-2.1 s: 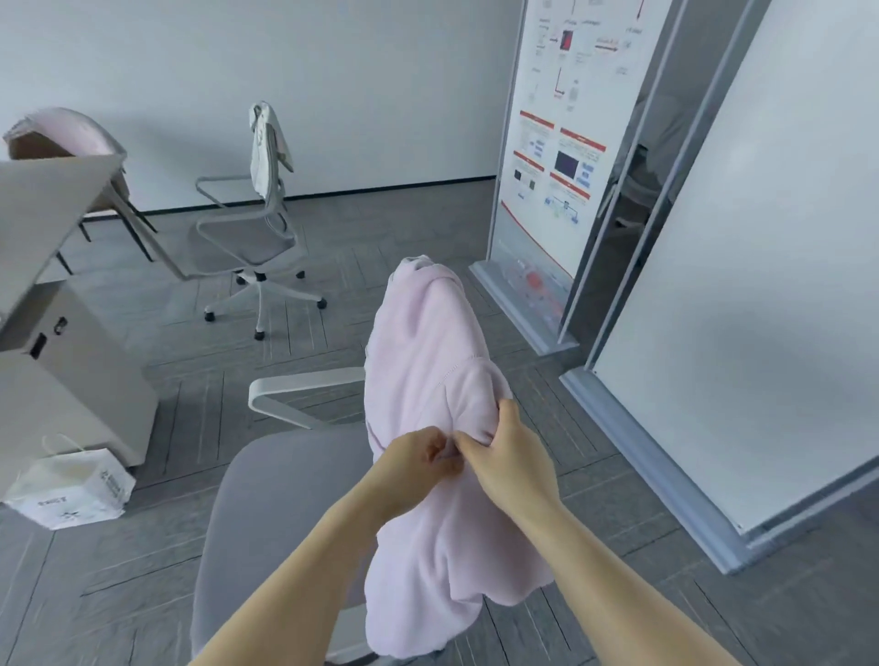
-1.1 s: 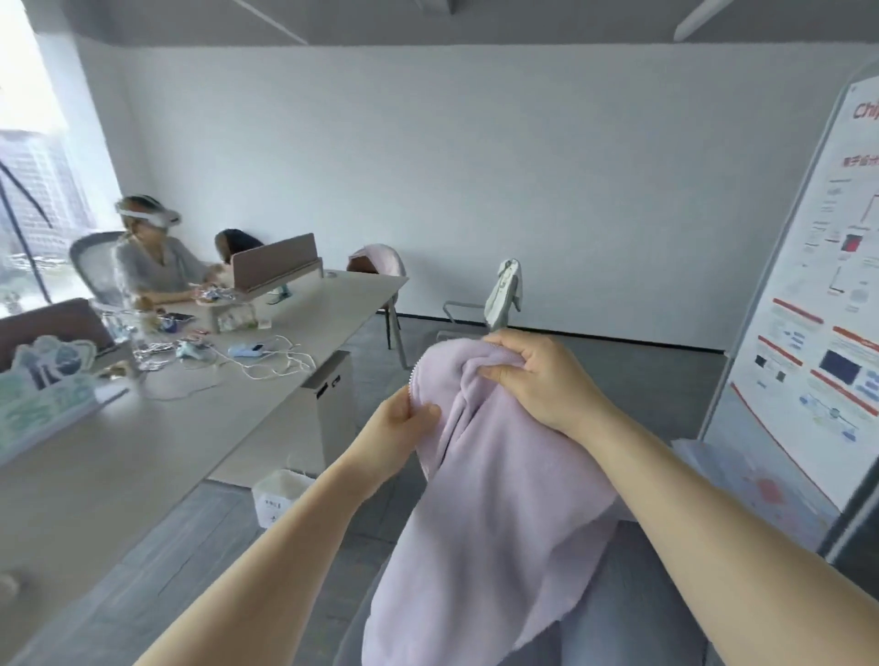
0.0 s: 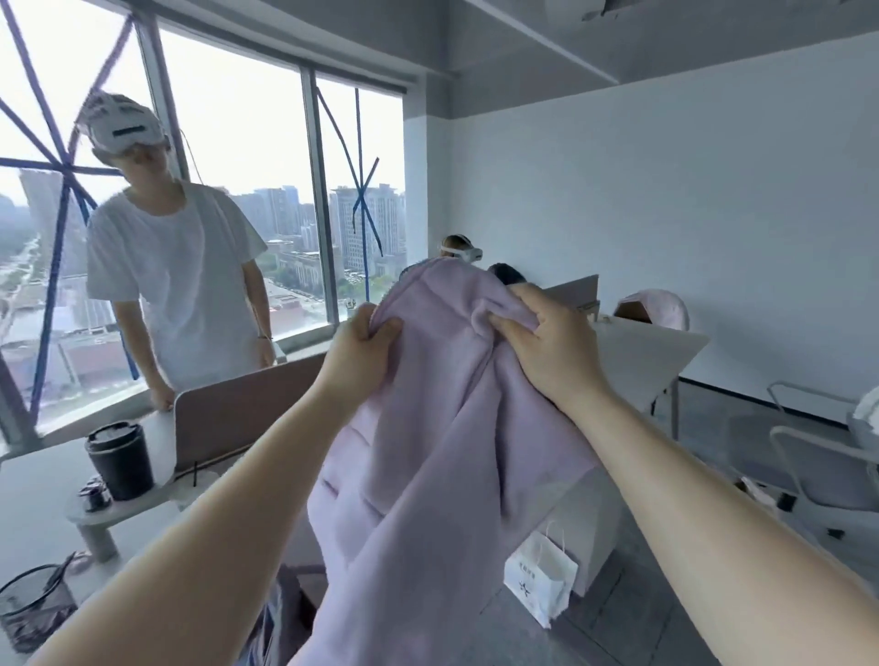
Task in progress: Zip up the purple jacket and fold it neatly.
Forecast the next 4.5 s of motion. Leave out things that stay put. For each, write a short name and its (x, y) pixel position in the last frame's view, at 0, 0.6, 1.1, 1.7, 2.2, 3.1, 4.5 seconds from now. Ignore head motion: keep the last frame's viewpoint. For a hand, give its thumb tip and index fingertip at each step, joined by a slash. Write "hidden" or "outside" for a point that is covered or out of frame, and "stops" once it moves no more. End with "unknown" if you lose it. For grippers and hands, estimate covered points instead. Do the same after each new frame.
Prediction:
light purple zip jacket: (439, 453) (377, 353) (404, 479) (417, 491) (421, 486) (425, 492) (435, 475)
left hand: (392, 320)/(389, 333) (350, 243)/(341, 252) (396, 455)/(399, 454) (427, 502)/(426, 506) (344, 510)/(324, 527) (361, 546)/(339, 551) (321, 455)/(320, 459)
right hand: (493, 311)/(500, 312) (423, 270)/(437, 278) (452, 427)/(447, 425) (440, 478)/(427, 470) (431, 501)/(431, 482) (475, 503)/(464, 485) (489, 516)/(489, 500)

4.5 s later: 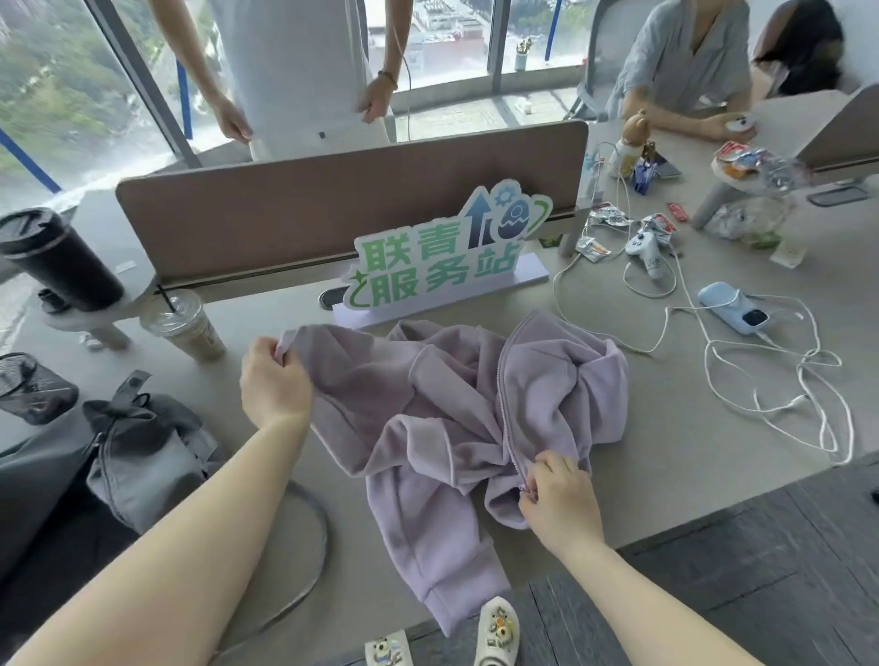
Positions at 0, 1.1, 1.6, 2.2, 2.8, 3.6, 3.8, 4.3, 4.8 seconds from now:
light purple zip jacket: (460, 433) (469, 440) (466, 440) (468, 436) (469, 435) (463, 436) (467, 445) (481, 447) (499, 414)
left hand: (281, 353)/(282, 355) (431, 457)/(434, 473) (458, 451)/(456, 453) (475, 452)/(476, 456) (476, 461)/(472, 468) (449, 451)/(446, 457) (407, 446)/(400, 444) (467, 383)/(446, 393) (383, 385)/(373, 380)
right hand: (527, 513)/(536, 501) (519, 502)/(522, 505) (515, 494)/(518, 498) (483, 466)/(488, 472) (480, 459)/(486, 466) (481, 394)/(485, 409) (506, 352)/(507, 366) (477, 345)/(481, 360) (610, 245)/(605, 255)

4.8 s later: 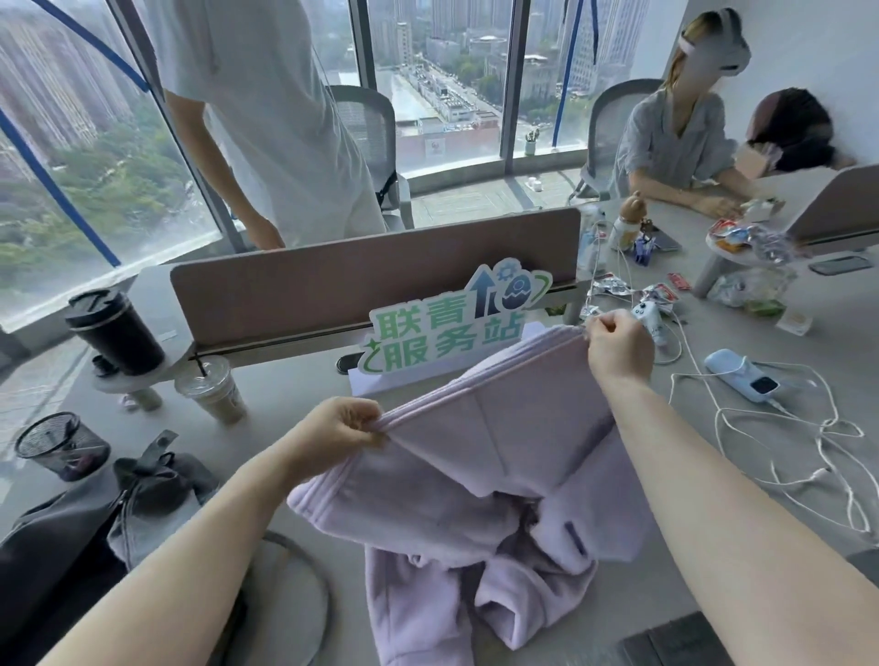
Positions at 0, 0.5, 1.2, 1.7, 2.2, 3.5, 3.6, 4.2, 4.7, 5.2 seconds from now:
light purple zip jacket: (494, 481) (517, 526) (510, 527) (515, 514) (520, 509) (510, 514) (512, 515) (510, 512) (510, 513) (515, 499)
left hand: (384, 449)/(375, 445) (522, 399)/(497, 406) (526, 412)/(505, 383) (512, 385)/(490, 401) (516, 377)/(496, 390) (531, 348)/(524, 393) (538, 371)/(520, 398) (497, 363)/(494, 372) (523, 426)/(500, 414) (514, 398)/(498, 396)
right hand: (596, 320)/(591, 329) (525, 355)/(529, 370) (544, 350)/(549, 364) (547, 343)/(554, 356) (566, 340)/(568, 347) (536, 386)/(536, 390) (530, 394)/(530, 394) (547, 387)/(555, 395) (561, 359)/(571, 372) (560, 336)/(571, 346)

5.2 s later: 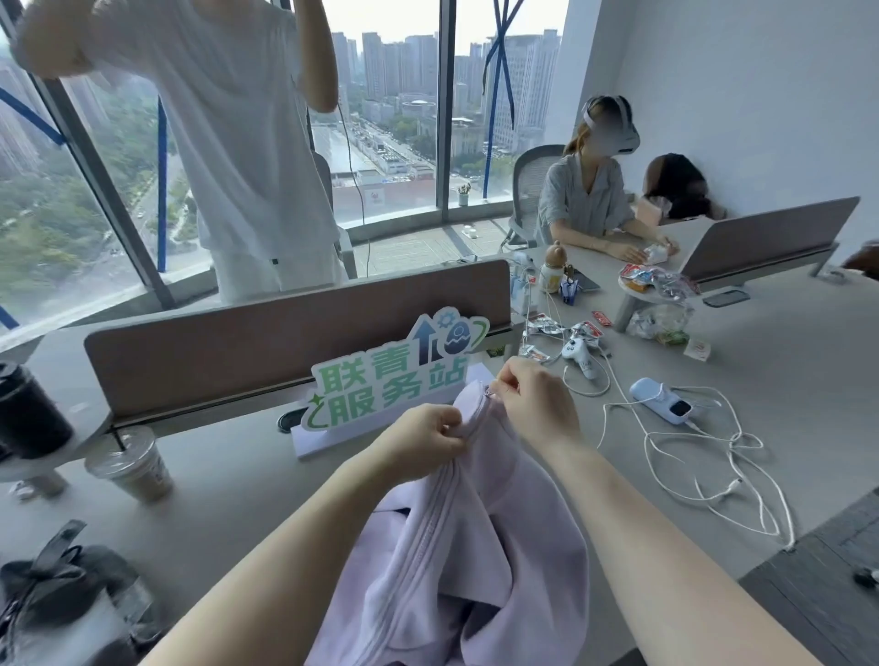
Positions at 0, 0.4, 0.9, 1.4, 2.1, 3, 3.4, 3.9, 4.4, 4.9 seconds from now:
light purple zip jacket: (467, 549) (462, 558) (454, 565) (464, 572) (466, 551) (452, 572) (449, 582) (463, 569) (430, 465) (444, 515)
left hand: (459, 445)/(444, 445) (468, 380)/(472, 414) (460, 394)/(457, 412) (490, 458)/(467, 463) (460, 455)/(450, 455) (457, 477)/(447, 468) (457, 525)/(464, 528) (407, 517)/(408, 518) (281, 447)/(283, 460) (372, 469)/(386, 463)
right hand: (497, 381)/(508, 390) (479, 423)/(488, 427) (462, 473)/(473, 480) (495, 426)/(504, 436) (499, 395)/(507, 403) (487, 494)/(510, 469) (505, 480)/(524, 463) (530, 462)/(533, 462) (531, 343)/(520, 331) (507, 423)/(511, 429)

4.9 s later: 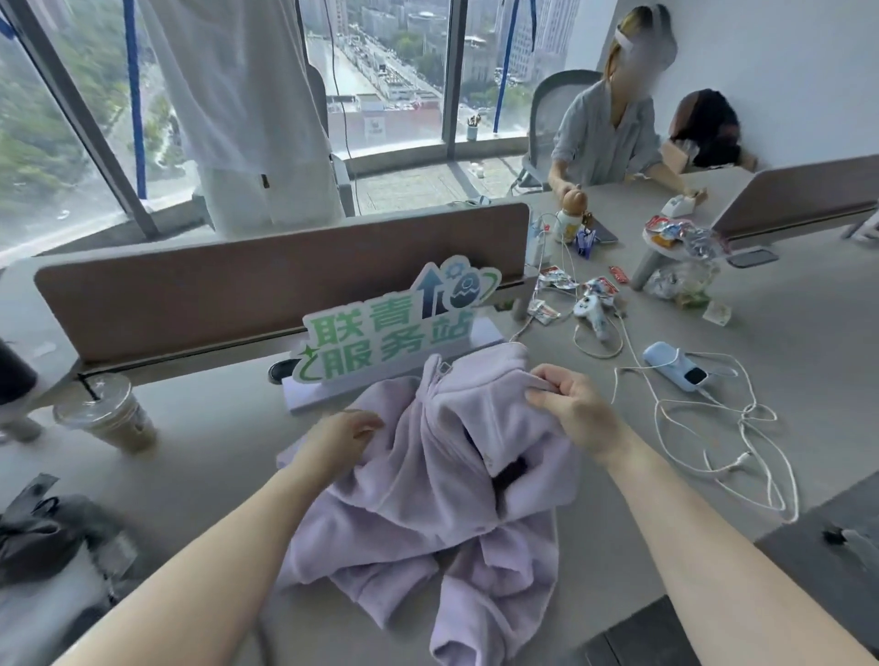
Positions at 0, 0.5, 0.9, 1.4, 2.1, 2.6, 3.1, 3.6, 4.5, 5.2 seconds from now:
light purple zip jacket: (446, 488) (462, 492) (435, 467) (468, 494) (447, 517) (422, 500) (494, 493) (773, 383) (632, 416) (572, 399)
left hand: (368, 432)/(384, 425) (444, 455)/(439, 450) (407, 352)/(383, 346) (407, 399)/(410, 410) (401, 444)/(392, 423) (321, 265)/(280, 271) (336, 103)/(275, 103) outside (534, 202)/(571, 221) (434, 238)/(492, 265)
right hand: (524, 395)/(526, 401) (587, 396)/(592, 398) (526, 371)/(526, 370) (565, 342)/(566, 339) (516, 356)/(493, 335) (554, 303)/(534, 300) (862, 53)/(785, 84) outside (708, 145)/(663, 210) (675, 183)/(696, 202)

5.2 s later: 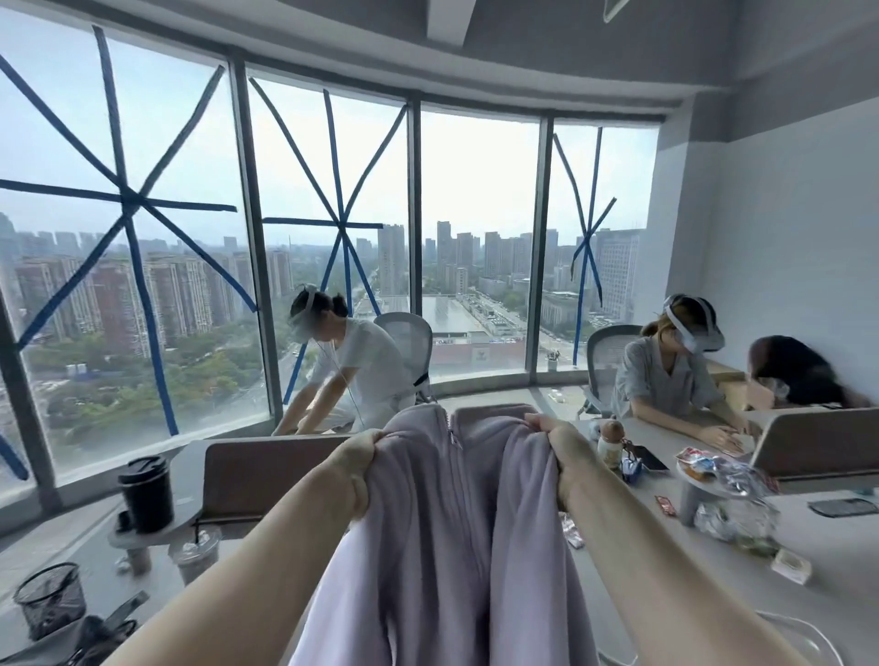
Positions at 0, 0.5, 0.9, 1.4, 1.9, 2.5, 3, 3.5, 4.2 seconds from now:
light purple zip jacket: (453, 549) (457, 515) (465, 534) (488, 518) (471, 489) (435, 499) (426, 527) (406, 529) (446, 510)
left hand: (387, 441)/(409, 457) (449, 360)/(442, 355) (444, 370)/(462, 392) (468, 392)/(473, 374) (457, 326)/(451, 331) (396, 310)/(392, 309) (357, 345)/(353, 346) (345, 336)/(332, 342) (388, 322)/(367, 322)
right hand: (524, 423)/(521, 434) (469, 353)/(474, 384) (462, 363)/(460, 387) (497, 364)/(488, 364) (526, 404)/(519, 352) (516, 433)/(510, 436) (517, 478)/(515, 482) (516, 511)/(511, 515) (546, 478)/(534, 474)

